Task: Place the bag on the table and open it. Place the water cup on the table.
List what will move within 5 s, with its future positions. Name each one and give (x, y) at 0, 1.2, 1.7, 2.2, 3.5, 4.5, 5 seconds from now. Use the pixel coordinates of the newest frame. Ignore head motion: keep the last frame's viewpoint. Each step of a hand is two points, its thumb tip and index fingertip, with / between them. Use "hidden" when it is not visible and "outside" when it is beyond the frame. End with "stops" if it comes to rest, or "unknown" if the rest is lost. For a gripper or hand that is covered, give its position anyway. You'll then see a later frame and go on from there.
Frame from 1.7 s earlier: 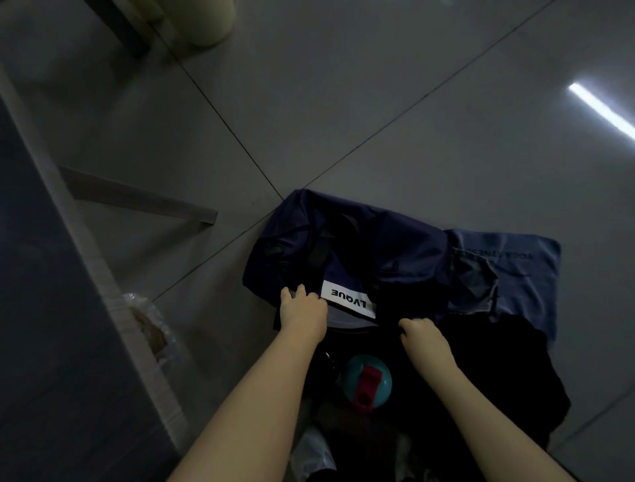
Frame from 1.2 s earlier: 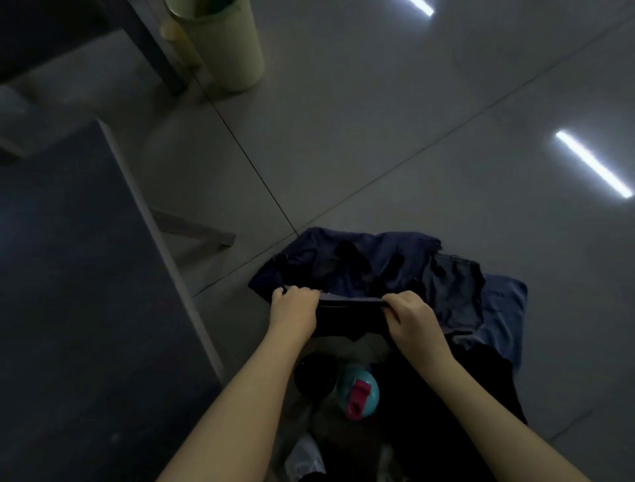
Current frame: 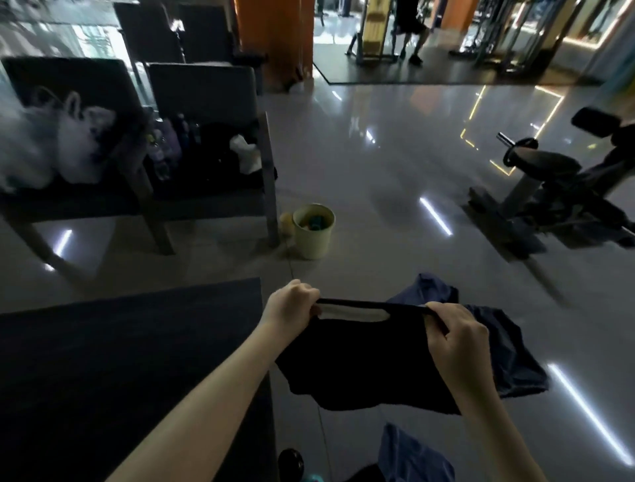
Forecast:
navy duffel bag: (392, 348) outside (28, 420) outside outside outside outside
left hand: (322, 300)/(316, 298) outside outside outside outside (153, 461)/(154, 434) outside
right hand: (430, 312)/(426, 312) (50, 423)/(69, 413) (117, 411)/(167, 382) (49, 396)/(88, 379) outside (199, 470)/(223, 448) outside

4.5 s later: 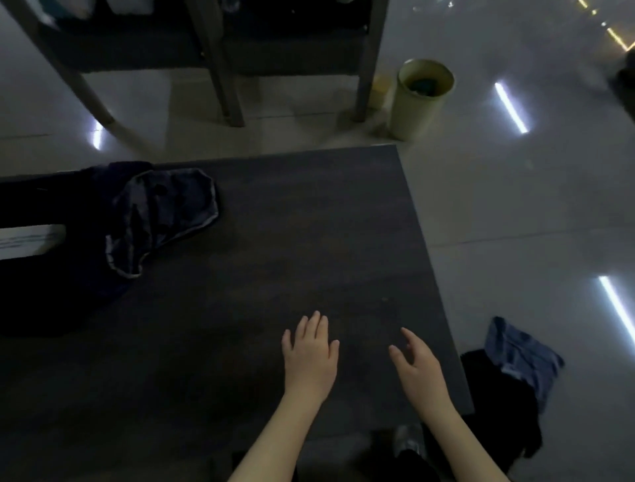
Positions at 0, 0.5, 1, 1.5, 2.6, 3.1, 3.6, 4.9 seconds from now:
black shaker bottle: hidden (421, 340) (421, 340) (411, 341) (450, 320) (497, 267) (364, 228) (288, 182)
clear shaker cup with teal lid: hidden (436, 369) (436, 369) (434, 369) (495, 348) (562, 294) (429, 234) (340, 171)
left hand: (337, 333)/(324, 307) (501, 391)/(483, 368) (459, 370)/(448, 340) (423, 350)/(402, 330) (469, 333)/(455, 304) (530, 286)/(517, 240) (400, 238)/(374, 192) (310, 194)/(274, 162)
right hand: (390, 347)/(403, 326) (525, 399)/(526, 376) (491, 390)/(494, 368) (436, 382)/(445, 355) (489, 354)/(514, 336) (557, 302)/(593, 275) (429, 239)/(450, 202) (345, 152)/(349, 158)

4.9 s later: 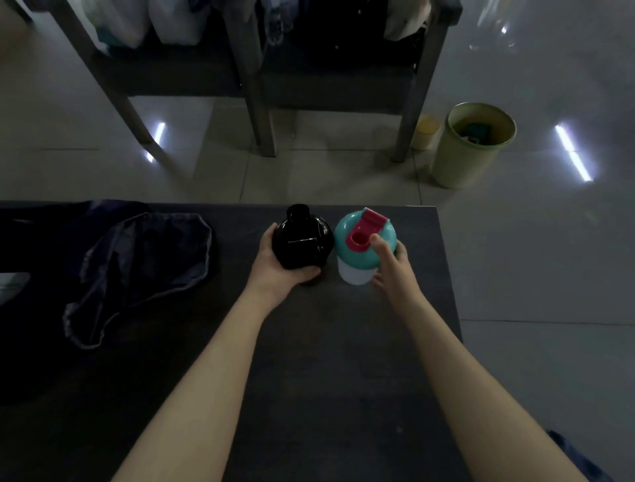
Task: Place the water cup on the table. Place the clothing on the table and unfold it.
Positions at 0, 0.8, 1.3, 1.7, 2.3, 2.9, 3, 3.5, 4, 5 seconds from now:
clear shaker cup with teal lid: (363, 244) (352, 236) stops
bundle of black clothes and blue towel: (577, 460) (577, 460) (577, 460) (577, 460) outside outside outside outside hidden hidden
left hand: (319, 276)/(280, 227) (385, 344)/(371, 319) outside outside outside outside outside outside outside outside
right hand: (369, 236)/(376, 232) (463, 343)/(458, 327) outside outside outside outside outside outside outside outside/(106, 475)

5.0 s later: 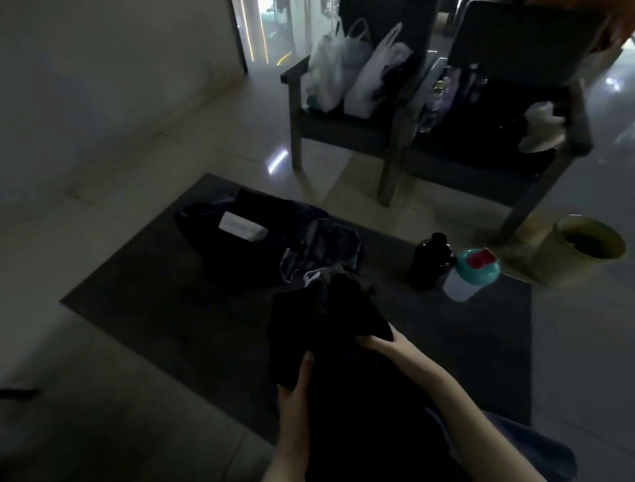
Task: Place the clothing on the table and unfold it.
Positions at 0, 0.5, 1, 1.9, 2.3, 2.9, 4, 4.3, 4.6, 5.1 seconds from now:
bundle of black clothes and blue towel: (347, 378) (232, 339) (244, 349) (238, 338) (224, 331) stops
black shorts with white stripes: hidden hidden (268, 353) (269, 345) (267, 345) (278, 328) (384, 383) (393, 396) (395, 402) (403, 408)
left hand: (312, 351)/(297, 344) (165, 317)/(175, 336) (195, 328)/(172, 350) (202, 314)/(176, 343) (225, 340)/(203, 325) (258, 343)/(249, 316) (394, 403)/(386, 409) (386, 360)/(390, 342) (372, 361)/(378, 351) (398, 361)/(377, 353)
right hand: (352, 339)/(359, 321) (203, 292)/(224, 278) (288, 331)/(325, 332) (250, 295)/(254, 295) (260, 344)/(268, 345) (316, 316)/(311, 311) (459, 443)/(469, 424) (455, 405)/(471, 416) (447, 366)/(459, 377) (487, 415)/(493, 390)

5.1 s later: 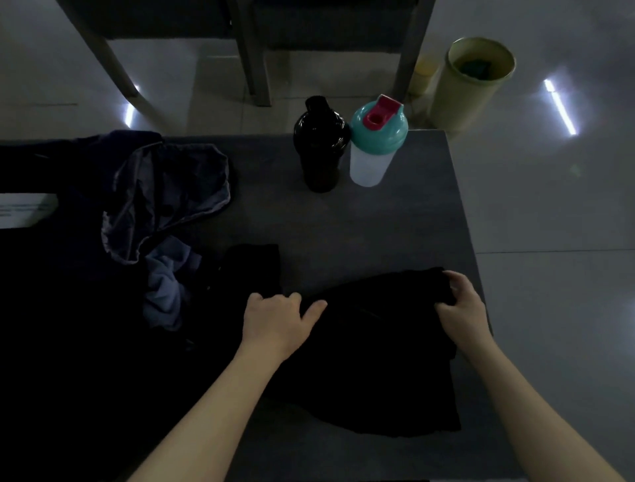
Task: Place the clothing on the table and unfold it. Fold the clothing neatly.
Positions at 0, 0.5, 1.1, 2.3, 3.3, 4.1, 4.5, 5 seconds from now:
black shorts with white stripes: (347, 348) (359, 348) (356, 328) (351, 298) (345, 286) (344, 284) (347, 287) (349, 293)
left hand: (320, 298)/(295, 297) (288, 308)/(296, 302) (302, 269)/(299, 262) (301, 254)/(281, 220) (347, 346)/(329, 325) (343, 364)/(334, 333) (266, 362)/(279, 338) (225, 420)/(243, 386)
right hand: (439, 304)/(438, 272) (458, 288)/(454, 272) (442, 278)/(467, 246) (412, 251)/(431, 224) (437, 315)/(461, 286) (438, 370)/(447, 337) (436, 374)/(448, 337) (436, 383)/(449, 342)

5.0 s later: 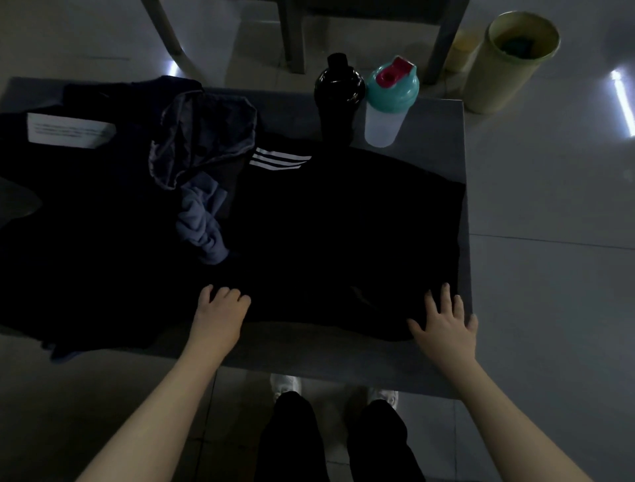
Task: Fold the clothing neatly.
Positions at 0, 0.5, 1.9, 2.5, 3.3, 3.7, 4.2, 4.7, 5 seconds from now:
black shorts with white stripes: (347, 238) (345, 246) (369, 260) (369, 260) (367, 273) (363, 285) (367, 267) (370, 257) (350, 272)
left hand: (232, 317)/(249, 296) (258, 312)/(253, 315) (284, 315)/(280, 287) (305, 368)/(295, 322) (252, 361)/(258, 350) (233, 357)/(243, 355) (288, 265)/(287, 265) (297, 258)/(291, 260) (280, 292)/(272, 294)
right hand: (409, 317)/(428, 288) (335, 270)/(344, 247) (338, 283)/(369, 256) (387, 364)/(391, 346) (438, 403)/(442, 393) (471, 383)/(465, 371) (456, 334)/(455, 334) (465, 299)/(469, 305) (459, 300)/(454, 289)

